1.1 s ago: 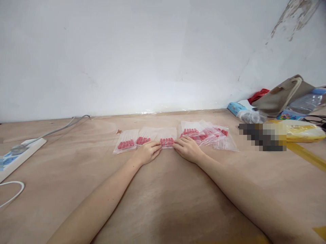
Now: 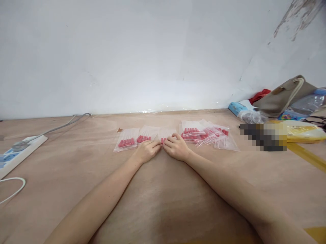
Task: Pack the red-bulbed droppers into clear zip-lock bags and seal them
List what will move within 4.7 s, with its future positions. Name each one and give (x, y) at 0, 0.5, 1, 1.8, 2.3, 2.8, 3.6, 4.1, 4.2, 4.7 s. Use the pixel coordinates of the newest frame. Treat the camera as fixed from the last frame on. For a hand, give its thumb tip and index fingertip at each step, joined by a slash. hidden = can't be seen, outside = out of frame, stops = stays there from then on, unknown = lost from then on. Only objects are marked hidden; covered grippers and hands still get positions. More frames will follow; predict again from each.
zip-lock bag of red droppers: (127, 140) (127, 140) (127, 140) (127, 139) (120, 136) (158, 135) (164, 140) stops
zip-lock bag of red droppers: (146, 135) (146, 135) (146, 135) (146, 135) (134, 138) (126, 140) stops
zip-lock bag of red droppers: (166, 138) (166, 137) (165, 137) (154, 135) (146, 135) (142, 135) stops
left hand: (160, 146)/(160, 149) (159, 147)/(159, 149) (162, 147)/(162, 137) (131, 134)/(128, 132) (125, 136)/(123, 137) (158, 134)/(154, 129) (150, 146)/(155, 138) (158, 146)/(161, 145) (158, 146)/(160, 146) (158, 147)/(158, 149)
right hand: (165, 145)/(166, 148) (179, 141)/(179, 144) (170, 144)/(164, 138) (150, 145)/(149, 137) (146, 147)/(144, 139) (167, 145)/(162, 137) (177, 144)/(175, 146) (179, 144)/(176, 145) (179, 144)/(176, 146) (180, 141)/(178, 144)

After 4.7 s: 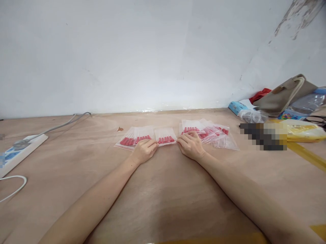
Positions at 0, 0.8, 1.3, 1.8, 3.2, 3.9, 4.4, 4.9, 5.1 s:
zip-lock bag of red droppers: (166, 137) (164, 138) (163, 137) (163, 140) (163, 141) (143, 136) (135, 134) (129, 139) (129, 139)
zip-lock bag of red droppers: (191, 127) (191, 127) (191, 127) (191, 127) (191, 127) (188, 132) (172, 134) (166, 138) (165, 137)
left hand: (158, 146)/(158, 148) (157, 147)/(158, 149) (154, 144)/(156, 147) (161, 149)/(163, 146) (164, 152)/(165, 143) (135, 137)/(140, 136) (147, 146)/(149, 143) (161, 149)/(164, 148) (159, 147)/(160, 148)
right hand: (180, 140)/(178, 144) (170, 143)/(170, 145) (175, 141)/(177, 143) (171, 147)/(170, 147) (172, 148)/(172, 151) (193, 135)/(188, 131) (175, 140)/(168, 138) (179, 145)/(174, 142) (178, 143)/(176, 145)

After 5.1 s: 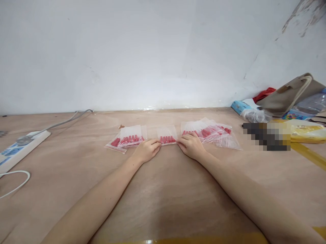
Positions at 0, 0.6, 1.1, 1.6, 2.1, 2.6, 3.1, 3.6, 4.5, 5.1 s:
zip-lock bag of red droppers: (167, 136) (167, 135) (166, 136) (167, 136) (165, 135) (159, 134) (137, 135) (134, 136) stops
zip-lock bag of red droppers: (191, 129) (191, 129) (191, 129) (191, 129) (191, 129) (189, 129) (173, 135) (170, 135) stops
left hand: (160, 145)/(161, 146) (161, 144)/(161, 144) (162, 146)/(164, 146) (163, 146)/(165, 146) (156, 144)/(158, 145) (153, 140)/(159, 135) (139, 146)/(138, 134) (167, 147)/(168, 143) (162, 144)/(164, 142) (163, 144)/(165, 144)
right hand: (179, 142)/(178, 144) (179, 140)/(180, 142) (170, 145)/(170, 145) (168, 144)/(169, 147) (179, 139)/(179, 142) (178, 140)/(181, 131) (168, 152)/(168, 135) (179, 142)/(174, 140) (182, 141)/(181, 141) (183, 141)/(182, 142)

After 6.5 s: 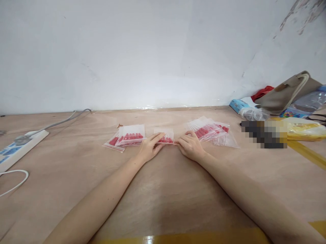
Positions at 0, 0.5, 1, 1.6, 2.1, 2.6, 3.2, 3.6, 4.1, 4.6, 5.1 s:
zip-lock bag of red droppers: (164, 137) (145, 131) (141, 136) stops
zip-lock bag of red droppers: (201, 128) (195, 128) (166, 138) (166, 136) (165, 135) (167, 134) (167, 135) (166, 134) (166, 135) (165, 134) (147, 135)
zip-lock bag of red droppers: hidden hidden (203, 126) (203, 126) (203, 126) (203, 126) (203, 126) (203, 126) (203, 126) (202, 124) (174, 133)
left hand: (163, 144)/(165, 136) (146, 136)/(150, 134) (140, 144)/(139, 140) (165, 148)/(167, 141) (162, 146)/(165, 142) (159, 144)/(162, 143) (159, 144)/(161, 145) (159, 146)/(162, 147) (159, 146)/(161, 147) (156, 141)/(160, 143) (144, 146)/(139, 143)
right hand: (175, 143)/(177, 144) (189, 135)/(192, 134) (168, 149)/(169, 132) (179, 143)/(174, 143) (177, 142)/(174, 142) (179, 140)/(178, 140) (179, 141)/(180, 143) (164, 143)/(166, 147) (178, 141)/(181, 142) (191, 132)/(192, 128) (172, 146)/(172, 134)

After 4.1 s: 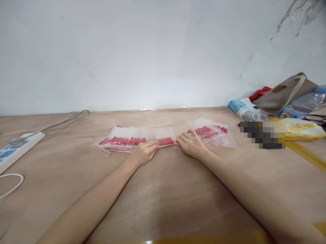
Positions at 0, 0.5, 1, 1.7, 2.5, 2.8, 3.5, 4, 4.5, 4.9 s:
zip-lock bag of red droppers: (165, 137) (164, 136) (147, 137) (144, 135) stops
zip-lock bag of red droppers: (202, 127) (201, 126) (174, 134) (169, 134) (169, 135) (167, 136) stops
left hand: (158, 148)/(160, 149) (156, 143)/(159, 144) (143, 148)/(139, 145) (164, 147)/(165, 142) (162, 143)/(163, 143) (160, 145)/(161, 146) (162, 146)/(162, 147) (161, 146)/(163, 146) (165, 145)/(167, 146) (164, 145)/(167, 144)
right hand: (178, 142)/(180, 143) (191, 134)/(192, 129) (172, 147)/(171, 136) (178, 143)/(172, 141) (182, 141)/(179, 142) (181, 141)/(179, 143) (166, 144)/(168, 147) (171, 143)/(171, 147) stops

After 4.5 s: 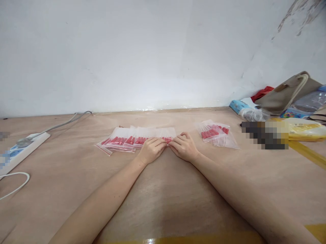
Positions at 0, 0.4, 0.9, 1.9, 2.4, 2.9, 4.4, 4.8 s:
zip-lock bag of red droppers: (166, 136) (165, 136) (166, 136) (169, 135) (167, 134) (148, 135) stops
zip-lock bag of red droppers: (208, 131) (208, 131) (208, 131) (208, 131) (208, 131) (189, 132) (173, 136) (173, 136)
left hand: (166, 145)/(168, 146) (165, 145)/(168, 144) (165, 145)/(168, 144) (164, 143)/(164, 143) (158, 139)/(163, 137) (145, 146)/(143, 144) (167, 145)/(168, 145) (165, 144)/(166, 146)
right hand: (171, 144)/(171, 146) (171, 143)/(170, 145) (174, 143)/(173, 143) (180, 141)/(179, 143) (181, 138)/(183, 137) (174, 142)/(179, 137) (185, 142)/(183, 143) (185, 142)/(185, 146)

